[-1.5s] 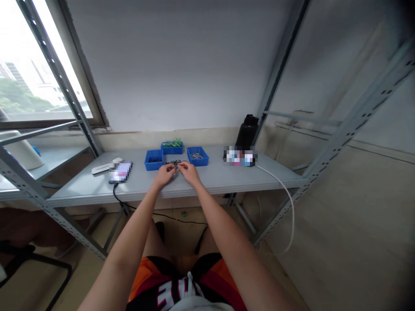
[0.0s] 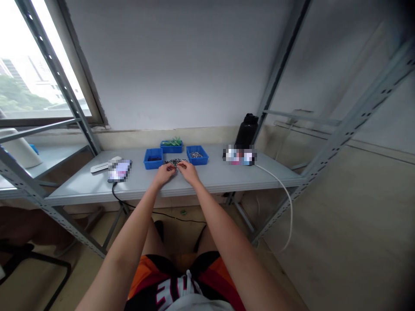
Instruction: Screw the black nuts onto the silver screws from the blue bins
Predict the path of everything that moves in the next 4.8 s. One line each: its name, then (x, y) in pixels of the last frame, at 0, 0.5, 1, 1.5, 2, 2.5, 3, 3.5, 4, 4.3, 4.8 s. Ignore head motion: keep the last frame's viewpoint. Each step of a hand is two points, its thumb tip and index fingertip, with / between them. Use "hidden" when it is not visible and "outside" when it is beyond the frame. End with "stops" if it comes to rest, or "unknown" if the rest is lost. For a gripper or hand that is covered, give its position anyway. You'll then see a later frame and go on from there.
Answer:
black nut: (174, 167) (172, 162) (173, 163) (173, 165) (165, 158) hidden hidden hidden hidden hidden hidden
left hand: (175, 170)/(177, 170) (173, 165)/(174, 165) (174, 165)/(174, 165) (172, 168)/(175, 167) (165, 158)/(165, 158) (173, 166)/(172, 166) (176, 165)/(174, 165) stops

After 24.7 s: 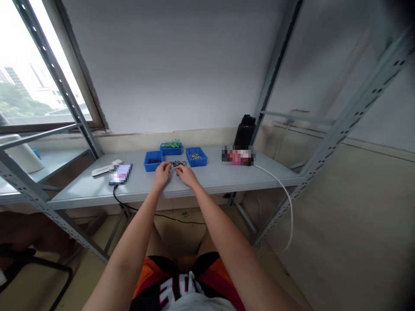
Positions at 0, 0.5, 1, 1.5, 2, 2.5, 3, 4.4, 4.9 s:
right hand: (176, 169)/(174, 171) (177, 169)/(174, 171) (178, 166)/(176, 168) (178, 167)/(176, 169) (182, 164)/(180, 166) (182, 163)/(181, 166) (180, 164)/(179, 167) stops

